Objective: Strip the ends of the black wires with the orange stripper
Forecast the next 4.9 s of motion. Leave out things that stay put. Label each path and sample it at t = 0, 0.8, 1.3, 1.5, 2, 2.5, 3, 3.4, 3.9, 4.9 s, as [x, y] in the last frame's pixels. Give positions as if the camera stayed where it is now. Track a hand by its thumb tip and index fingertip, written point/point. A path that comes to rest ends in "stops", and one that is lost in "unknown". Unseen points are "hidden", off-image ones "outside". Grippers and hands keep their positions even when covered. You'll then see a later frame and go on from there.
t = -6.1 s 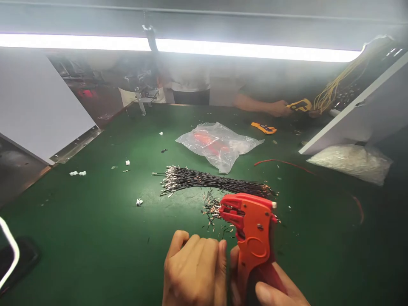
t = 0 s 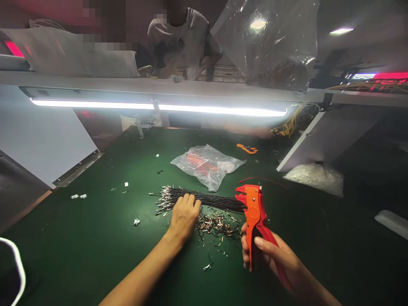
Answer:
orange and red wire stripper: [254, 214] [267, 205] [264, 208] [264, 207] [263, 208] [263, 208] [267, 208] [260, 215] [251, 228] [251, 235]
single thin black wire: hidden hidden hidden hidden hidden hidden hidden [209, 218] [217, 256] [223, 249]
left hand: [200, 211]/[198, 203] [196, 207]/[194, 201] [196, 203]/[193, 201] [195, 200]/[191, 201] [190, 200]/[189, 204] [190, 201]/[189, 206] [192, 201]/[193, 208] [215, 212]/[206, 217] [227, 265]/[214, 264] [204, 230]/[211, 221]
right hand: [255, 236]/[243, 233] [260, 219]/[254, 214] [257, 223]/[251, 217] [258, 223]/[252, 216] [256, 223]/[251, 216] [259, 224]/[253, 217] [262, 226]/[254, 218] [261, 242]/[243, 229] [260, 262]/[232, 248] [270, 265]/[239, 268]

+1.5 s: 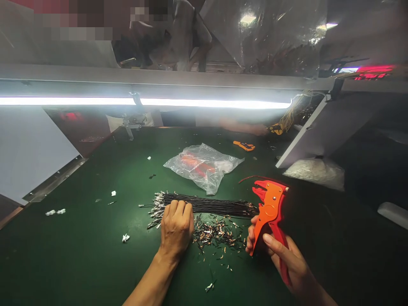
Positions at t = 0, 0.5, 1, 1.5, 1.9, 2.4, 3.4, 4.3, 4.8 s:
orange and red wire stripper: [270, 212] [269, 214] [271, 215] [275, 216] [269, 227] [262, 245] [261, 253] [269, 254] [253, 258]
single thin black wire: hidden hidden hidden hidden [209, 233] [223, 294] [229, 274] [204, 249] [202, 242]
left hand: [192, 208]/[188, 209] [187, 207]/[186, 212] [187, 209]/[186, 215] [189, 209]/[191, 218] [216, 226]/[205, 231] outside/[220, 303] [204, 247]/[212, 237] [205, 237]/[204, 250] [222, 250]/[219, 260]
right hand: [265, 233]/[257, 223] [264, 233]/[256, 223] [268, 235]/[259, 225] [272, 238]/[261, 227] [274, 262]/[250, 244] [277, 293]/[239, 273] [288, 293]/[251, 300] outside/[246, 280] outside/[234, 296]

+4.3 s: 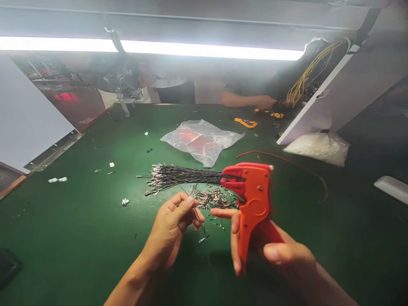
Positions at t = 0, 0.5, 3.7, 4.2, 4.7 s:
orange and red wire stripper: [256, 208] [241, 212] [233, 220] [231, 222] [229, 222]
single thin black wire: [194, 207] [193, 201] hidden [221, 243] [194, 237]
left hand: [195, 196]/[194, 208] [211, 206]/[208, 216] unknown
right hand: [266, 253]/[232, 229] [256, 253]/[220, 242] [239, 249]/[222, 257] [238, 251]/[224, 259] [233, 246]/[224, 258]

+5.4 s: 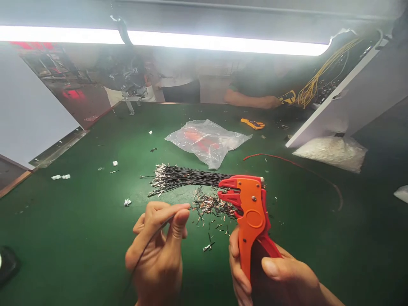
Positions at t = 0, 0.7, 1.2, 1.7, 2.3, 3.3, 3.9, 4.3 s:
orange and red wire stripper: [253, 221] [255, 232] [253, 235] [252, 241] [255, 242] hidden hidden [246, 252]
single thin black wire: [153, 236] [149, 233] [149, 235] [144, 235] [147, 236] [144, 233] stops
left hand: [185, 212]/[189, 209] [185, 207]/[188, 201] [188, 210]/[192, 208] [186, 207]/[190, 211] [188, 209]/[193, 215] [195, 206]/[194, 232] [196, 205]/[194, 238] [200, 206]/[195, 236]
right hand: [264, 265]/[237, 257] [280, 296]/[238, 279] [281, 303]/[238, 285] [273, 295]/[237, 289] [267, 294]/[243, 287] unknown

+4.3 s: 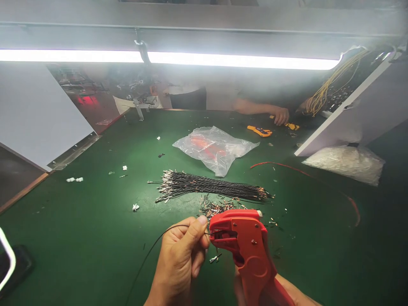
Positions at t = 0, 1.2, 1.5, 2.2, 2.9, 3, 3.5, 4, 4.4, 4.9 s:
orange and red wire stripper: [256, 266] [258, 263] [258, 262] [281, 225] [255, 231] [243, 252] [239, 280] [251, 273] stops
single thin black wire: [158, 239] [155, 238] [156, 238] [181, 254] [197, 267] [203, 271] [223, 265] [243, 252] [244, 254] [250, 261]
left hand: [211, 216]/[205, 246] [216, 216]/[206, 250] [211, 213]/[205, 247] [219, 230]/[223, 256] [205, 248]/[213, 257] [209, 253]/[214, 266] [225, 248]/[233, 265] [234, 254]/[241, 266] [237, 253]/[244, 263] [236, 259]/[242, 274]

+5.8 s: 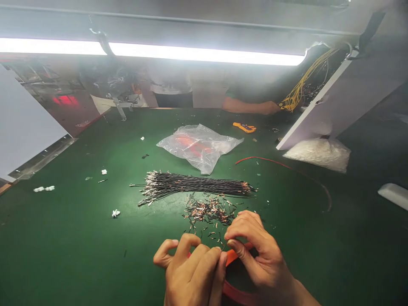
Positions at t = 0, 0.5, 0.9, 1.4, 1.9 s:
orange and red wire stripper: [227, 274] [214, 277] [216, 258] [245, 211] [233, 239]
single thin black wire: [219, 259] [185, 260] [166, 261] [216, 246] [199, 265]
left hand: [213, 247]/[222, 260] [192, 229]/[199, 234] [176, 225]/[184, 231] [198, 249]/[207, 259] [192, 245]/[203, 253]
right hand: [231, 240]/[227, 245] outside/[232, 262] [248, 279]/[233, 249] [260, 272]/[231, 230] outside/[214, 265]

